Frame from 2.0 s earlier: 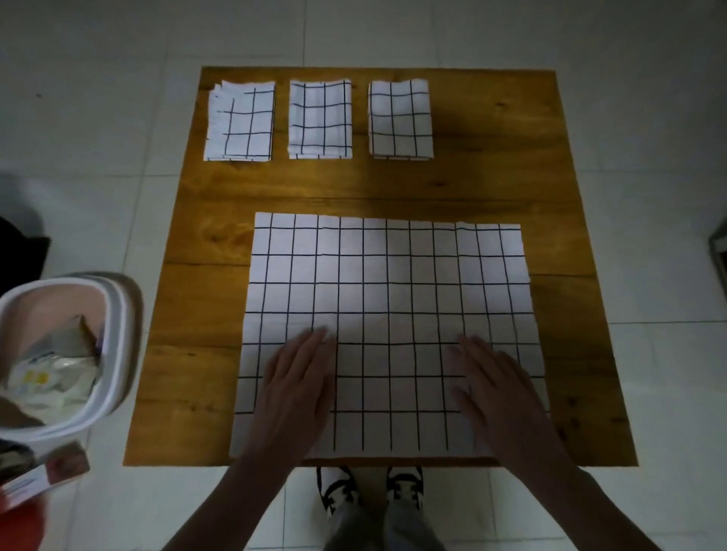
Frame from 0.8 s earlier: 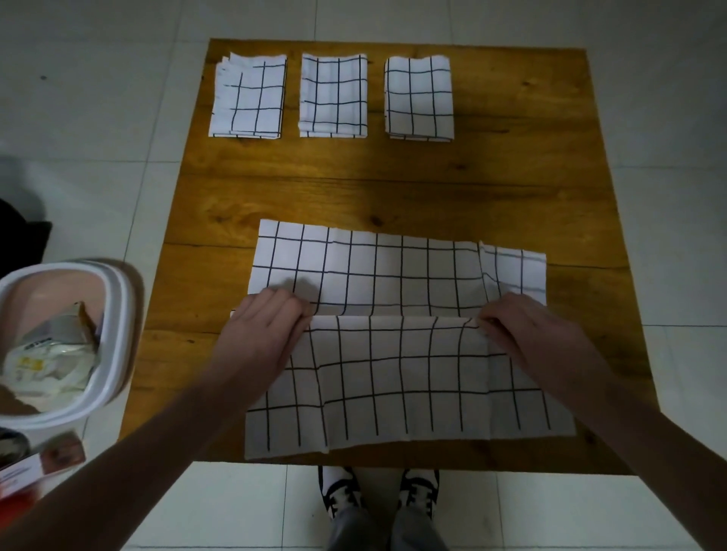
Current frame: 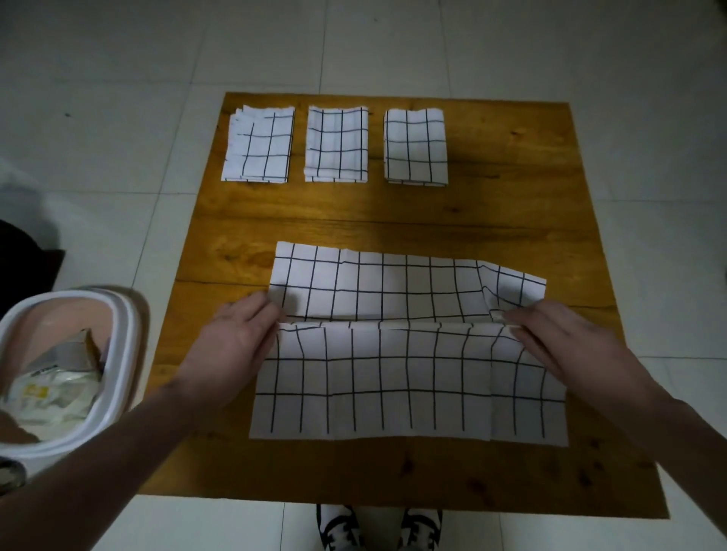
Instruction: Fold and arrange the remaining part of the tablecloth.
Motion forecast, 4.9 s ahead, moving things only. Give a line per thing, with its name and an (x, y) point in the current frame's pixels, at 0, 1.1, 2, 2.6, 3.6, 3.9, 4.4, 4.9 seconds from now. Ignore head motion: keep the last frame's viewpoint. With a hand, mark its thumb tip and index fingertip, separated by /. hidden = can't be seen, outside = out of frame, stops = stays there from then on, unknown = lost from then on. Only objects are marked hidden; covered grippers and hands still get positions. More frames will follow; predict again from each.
white grid-patterned cloth: (404, 339) (399, 313) (404, 339) (402, 359) (408, 363) (411, 360) stops
left hand: (278, 327)/(282, 318) (252, 392)/(273, 353) (372, 411)/(367, 364) (375, 436)/(366, 387) (423, 407)/(413, 360) (420, 406)/(412, 358) (332, 401)/(311, 348) (323, 404)/(286, 347)
right hand: (520, 333)/(507, 317) (525, 399)/(508, 354) (428, 396)/(425, 353) (442, 432)/(451, 384) (435, 400)/(447, 351) (439, 401)/(448, 356) (514, 396)/(536, 353) (511, 396)/(535, 352)

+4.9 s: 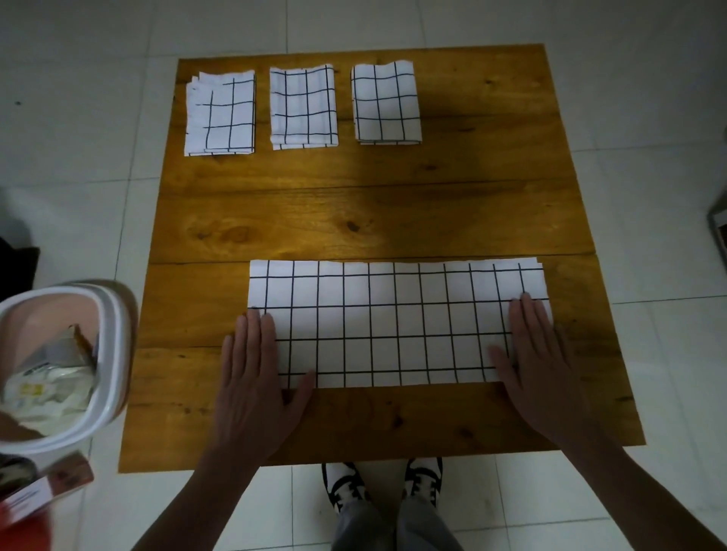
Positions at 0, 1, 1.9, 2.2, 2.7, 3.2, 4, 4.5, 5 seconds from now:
white grid-patterned cloth: (398, 322) (392, 326) (371, 326) (328, 322) (311, 328) (308, 330) (314, 315) (336, 297) (337, 291)
left hand: (311, 372)/(268, 320) (433, 369)/(421, 323) (349, 378)/(328, 339) (318, 370)/(304, 334) (253, 370)/(241, 343) (260, 382)/(254, 351) (311, 401)/(288, 358) (321, 394)/(312, 354) (337, 409)/(323, 365)
right hand: (494, 346)/(515, 303) (519, 346)/(557, 347) (470, 319)/(463, 324) (362, 328)/(365, 323) (267, 364)/(268, 334) (272, 383)/(275, 350) (344, 346)/(354, 299) (376, 365)/(380, 322) (334, 415)/(333, 360)

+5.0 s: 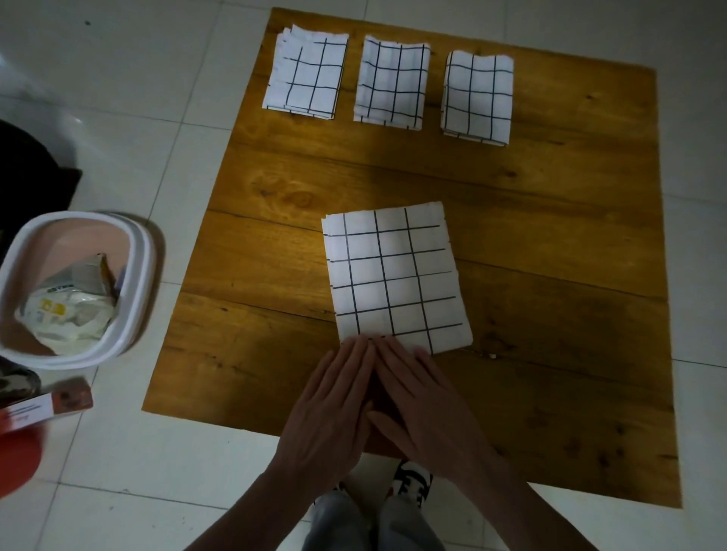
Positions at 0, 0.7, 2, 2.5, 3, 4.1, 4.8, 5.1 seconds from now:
white grid-patterned cloth: (395, 279) (392, 283) (396, 290) (401, 299) (400, 311) (404, 305) (405, 300) (407, 299)
left hand: (373, 399)/(365, 350) (370, 418)/(353, 354) (369, 378)/(378, 353) (366, 372)/(374, 346) (356, 372)/(364, 352) (346, 327)/(345, 327) (348, 307)/(343, 313) (354, 312)/(347, 301)
right hand: (368, 404)/(375, 348) (449, 383)/(459, 329) (445, 364)/(447, 349) (449, 368)/(440, 352) (460, 365)/(447, 335) (459, 302)/(459, 290) (460, 277)/(468, 281) (471, 287)/(477, 262)

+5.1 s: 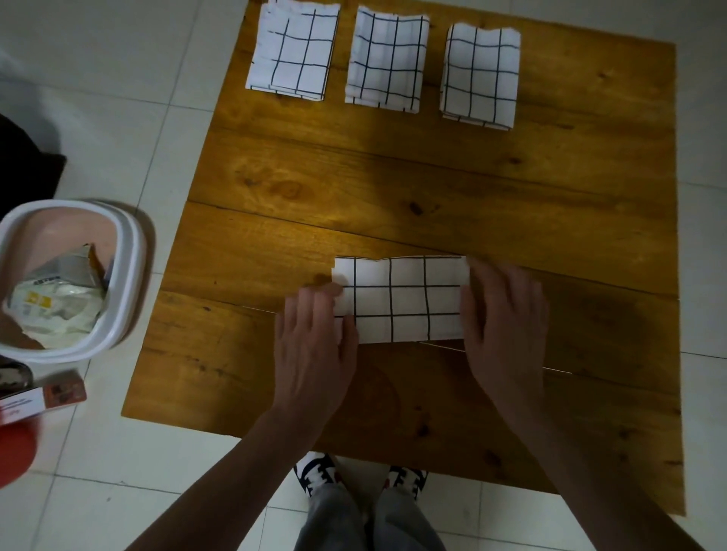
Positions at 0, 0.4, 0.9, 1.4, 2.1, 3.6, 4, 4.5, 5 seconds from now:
white grid-patterned cloth: (401, 299) (401, 303) (400, 305) (402, 303) (398, 303) (397, 329) (400, 336) (654, 430) hidden
left hand: (344, 313)/(337, 300) (385, 379)/(373, 328) (376, 385)/(357, 328) (367, 385)/(347, 329) (380, 317)/(374, 270) (375, 340)/(336, 323) (360, 337)/(351, 345) (436, 338)/(471, 297) unknown
right hand: (470, 286)/(477, 259) (388, 380)/(395, 325) (396, 389)/(408, 326) (434, 381)/(450, 323) (382, 316)/(392, 270) (415, 314)/(423, 299) (408, 334)/(419, 338) outside unknown

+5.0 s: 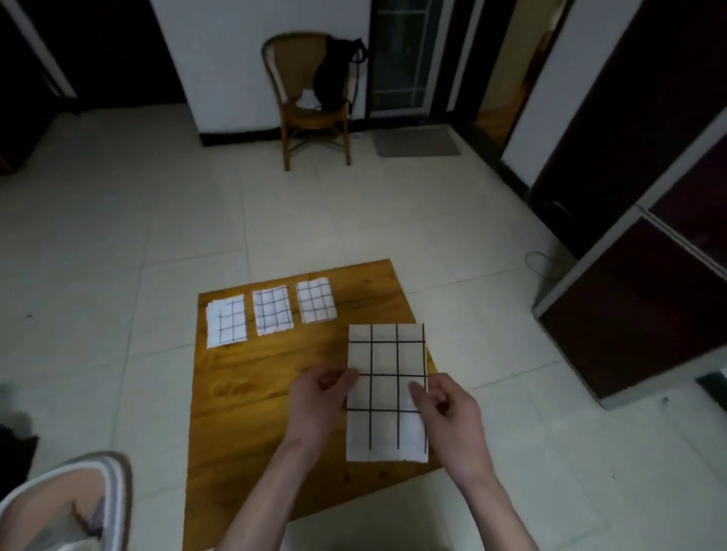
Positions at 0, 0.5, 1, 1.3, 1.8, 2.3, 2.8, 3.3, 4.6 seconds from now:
white grid-patterned cloth: (387, 392) (539, 369) (661, 326) (652, 289) (594, 203) (537, 159) (478, 105) (423, 88) (246, 88)
left hand: (354, 366)/(356, 367) (501, 342)/(510, 343) (624, 301)/(625, 302) (623, 271)/(620, 271) (568, 191)/(568, 192) (517, 149)/(517, 151) (461, 100)/(464, 102) (406, 86)/(409, 87) (241, 100)/(235, 99)
right hand: (413, 384)/(426, 406) (577, 366)/(575, 375) (689, 320)/(696, 321) (677, 285)/(685, 290) (616, 197)/(618, 199) (551, 154)/(551, 154) (484, 98)/(484, 98) (427, 82)/(427, 83) (242, 81)/(242, 81)

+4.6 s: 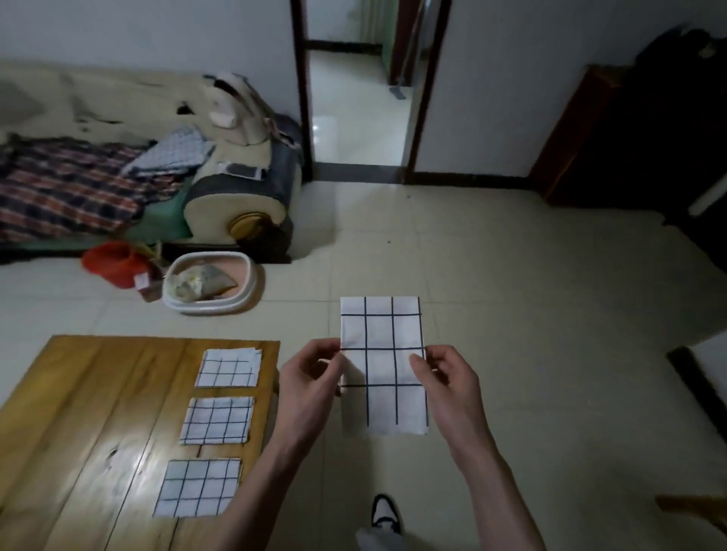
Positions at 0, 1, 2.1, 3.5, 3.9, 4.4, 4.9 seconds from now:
white grid-patterned cloth: (383, 365) (186, 386) outside outside stops
left hand: (340, 355)/(344, 344) (147, 418)/(134, 403) outside outside outside (168, 487)/(146, 499) (206, 402)/(188, 412)
right hand: (413, 358)/(414, 359) (198, 354)/(203, 353) (156, 536)/(154, 533) (182, 549)/(169, 537) (167, 536)/(146, 517) (184, 453)/(162, 437) (216, 388)/(196, 380)

